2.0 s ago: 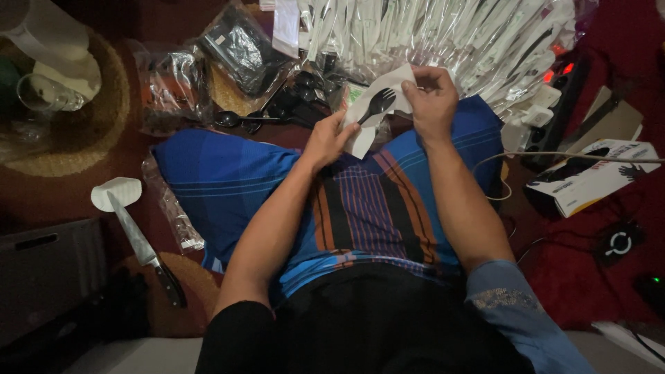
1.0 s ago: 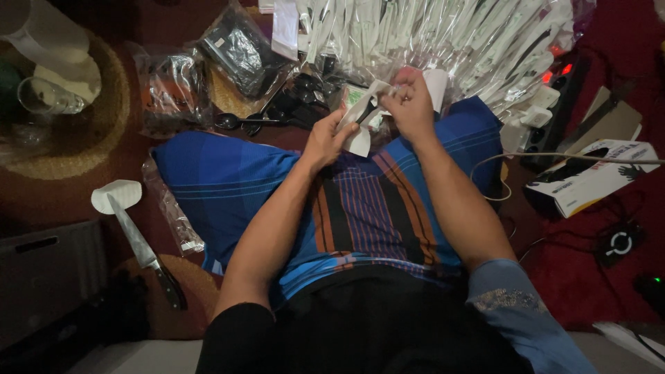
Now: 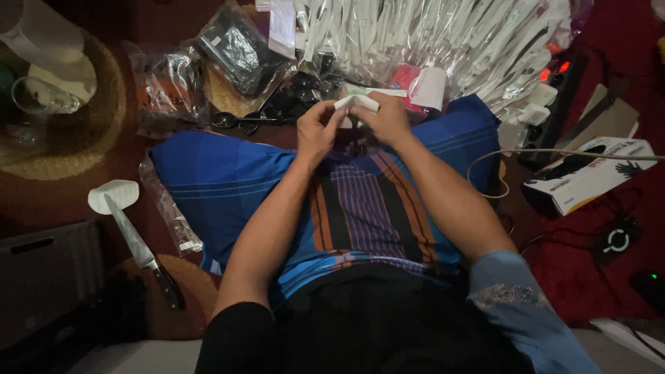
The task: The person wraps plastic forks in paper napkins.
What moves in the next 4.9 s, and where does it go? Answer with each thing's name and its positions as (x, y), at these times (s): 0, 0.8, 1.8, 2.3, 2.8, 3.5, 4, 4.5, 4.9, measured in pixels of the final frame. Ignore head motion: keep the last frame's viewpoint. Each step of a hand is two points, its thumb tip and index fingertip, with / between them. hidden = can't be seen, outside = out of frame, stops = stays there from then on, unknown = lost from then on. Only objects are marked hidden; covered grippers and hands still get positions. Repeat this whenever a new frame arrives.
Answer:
black plastic fork: (353, 108) hidden hidden hidden (349, 113) (366, 108) (372, 105) (375, 102) (379, 103)
white paper napkin: (355, 106) (362, 108) (357, 109) (347, 107) (349, 108) (368, 102) (374, 106) stops
left hand: (346, 113)/(343, 105) (356, 129)/(358, 109) (346, 117)/(342, 113) (340, 115)/(337, 112) (345, 116)/(342, 113) (356, 125)/(354, 114) (347, 118)/(345, 110) (352, 119)/(351, 116) (361, 126)/(354, 126)
right hand: (353, 110)/(360, 103) (354, 120)/(362, 110) (350, 114)/(359, 107) (350, 115)/(355, 104) (349, 113)/(351, 108) (367, 90)/(378, 107) (385, 77)/(392, 95) (397, 72)/(398, 91) (395, 72)/(397, 90)

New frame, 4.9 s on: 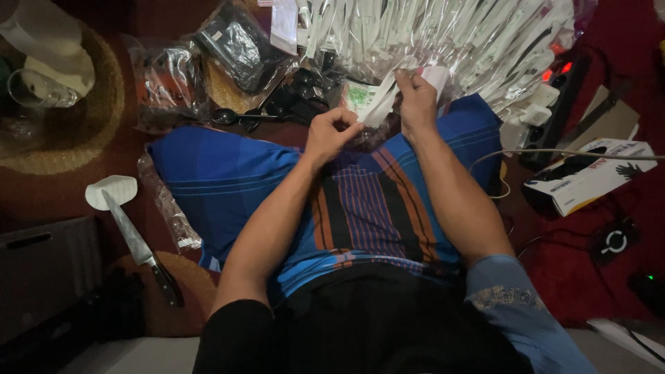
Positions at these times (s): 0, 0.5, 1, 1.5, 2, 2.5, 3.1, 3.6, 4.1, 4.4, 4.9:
black plastic fork: (381, 101) (378, 101) (377, 101) (377, 100) (371, 92) (315, 53) (324, 54) (340, 61) (375, 95) stops
white paper napkin: (379, 103) (376, 103) (374, 103) (376, 101) (372, 91) (315, 56) (326, 50) (343, 55) (379, 93) stops
clear plastic sleeve: hidden hidden hidden hidden hidden (360, 139) (362, 129) (404, 77) (424, 72) stops
left hand: (363, 125)/(356, 124) (360, 121)/(362, 120) (359, 122)/(362, 124) (360, 116)/(357, 131) (349, 112)/(349, 127) (306, 86)/(318, 98) (311, 90)/(322, 102) (323, 95)/(329, 107) (348, 116)/(346, 130) stops
right hand: (398, 71)/(400, 89) (396, 71)/(396, 85) (394, 69)/(394, 84) (393, 72)/(393, 86) (395, 72)/(387, 77) (364, 129)/(371, 127) (360, 122)/(360, 122) (408, 75)/(417, 66) (432, 66)/(437, 60) (430, 66)/(441, 56) (432, 63)/(438, 63)

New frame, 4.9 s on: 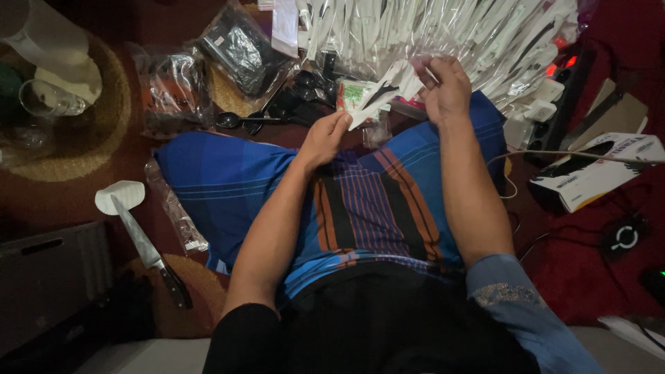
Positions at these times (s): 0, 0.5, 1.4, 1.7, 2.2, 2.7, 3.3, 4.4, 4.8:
black plastic fork: (376, 96) (376, 96) (363, 80) (375, 91) (374, 93) (375, 97) (375, 98) (367, 92) (384, 93)
white paper napkin: (380, 92) (380, 93) (366, 80) (379, 90) (379, 91) (379, 95) (379, 96) (368, 90) (385, 91)
clear plastic sleeve: (424, 71) (423, 71) (420, 72) (419, 72) (419, 76) (414, 85) (410, 90) (374, 95) (386, 95)
left hand: (350, 117)/(346, 131) (349, 117)/(342, 132) (338, 109)/(338, 125) (349, 115)/(343, 130) (349, 115)/(342, 131) (350, 116)/(341, 132) (349, 116)/(343, 131) (344, 110)/(348, 106) (359, 123)/(360, 113)
right hand: (431, 62)/(437, 61) (432, 57)/(437, 57) (429, 58)/(427, 59) (424, 60)/(423, 58) (415, 68)/(420, 64) (416, 67)/(410, 64) (408, 78)/(409, 65) (353, 123)/(362, 116) (381, 78)/(388, 86)

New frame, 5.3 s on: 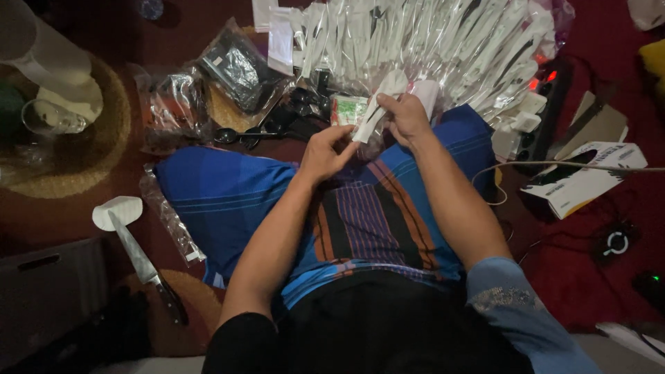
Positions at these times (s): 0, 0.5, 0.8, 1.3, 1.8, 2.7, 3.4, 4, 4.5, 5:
black plastic fork: (375, 111) (373, 106) (377, 103) (381, 106) (373, 104) (365, 102) (506, 64) hidden hidden hidden
white paper napkin: (377, 108) (373, 104) (378, 101) (382, 104) (374, 102) (365, 100) (506, 64) hidden hidden hidden
clear plastic sleeve: (378, 112) (373, 110) (378, 107) (381, 108) (373, 107) (367, 104) (503, 67) hidden hidden hidden
left hand: (357, 144)/(355, 127) (358, 143)/(350, 122) (351, 141)/(352, 121) (353, 137)/(352, 132) (355, 141)/(351, 134) (350, 136)/(345, 131) (358, 169)/(346, 166) (355, 169)/(349, 161) stops
right hand: (369, 91)/(387, 105) (359, 111)/(362, 105) (364, 108)/(366, 99) (366, 100)/(374, 98) (352, 114)/(359, 111) (351, 118)/(359, 116) (506, 51)/(530, 43) (425, 135)/(431, 129) (394, 166)/(393, 154) (376, 107)/(378, 99)

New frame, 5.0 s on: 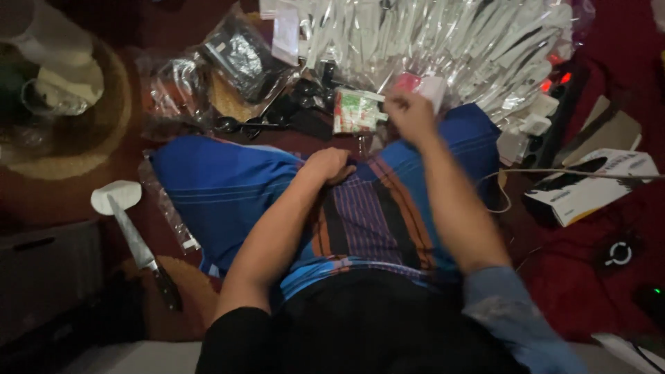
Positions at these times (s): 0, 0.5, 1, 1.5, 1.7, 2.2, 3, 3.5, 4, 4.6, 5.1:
black plastic fork: hidden hidden hidden hidden hidden hidden (323, 100) (347, 113) (368, 126) (368, 118) (372, 119)
white paper napkin: (432, 91) (432, 91) (432, 91) (423, 90) (422, 91) (425, 95) (444, 81) (369, 105) (372, 114) (366, 119) (370, 115)
left hand: (353, 165)/(348, 160) (294, 100)/(298, 97) (319, 105)/(320, 105) (317, 101)/(315, 102) (316, 98)/(311, 100) (304, 95)/(302, 97) (325, 102)/(319, 94) (334, 111)/(327, 104) (352, 132)/(338, 87) (359, 136)/(356, 130) (358, 138)/(356, 132)
right hand: (383, 102)/(385, 94) (394, 94)/(394, 89) (445, 82)/(450, 74) (427, 97)/(444, 80) (422, 97)/(443, 84) (431, 97)/(443, 82) (458, 86)/(466, 65) (392, 103)/(383, 88) (371, 131)/(372, 106) (375, 110)/(378, 103) (376, 108)/(383, 95)

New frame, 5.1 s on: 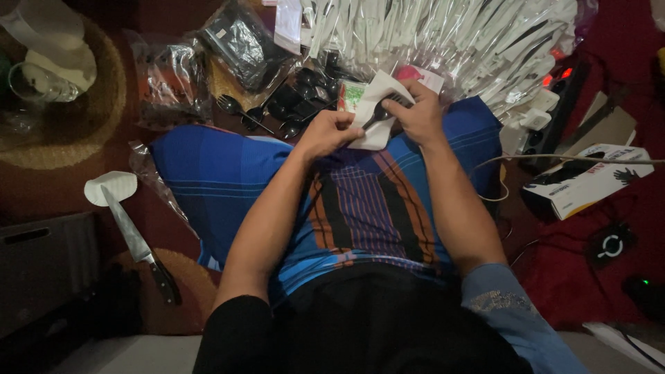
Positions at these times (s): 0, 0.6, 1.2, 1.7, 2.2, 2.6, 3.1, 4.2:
black plastic fork: (378, 114) (380, 117) (360, 85) (370, 99) (362, 84) (374, 82) (374, 97) (376, 104)
white paper napkin: (378, 110) (382, 106) (363, 99) (371, 107) (377, 95) (373, 86) (373, 86) (372, 111)
left hand: (363, 134)/(362, 128) (366, 137)/(363, 129) (350, 112)/(347, 100) (356, 118)/(352, 109) (343, 105)/(345, 99) (358, 111)/(354, 107) (360, 108)/(348, 86) (370, 126)/(366, 118)
right hand: (383, 103)/(391, 91) (402, 80)/(400, 80) (387, 86)/(363, 96) (382, 90)/(380, 87) (403, 77)/(398, 78) (401, 79)/(383, 81) (369, 100)/(377, 83) (376, 95)/(381, 85)

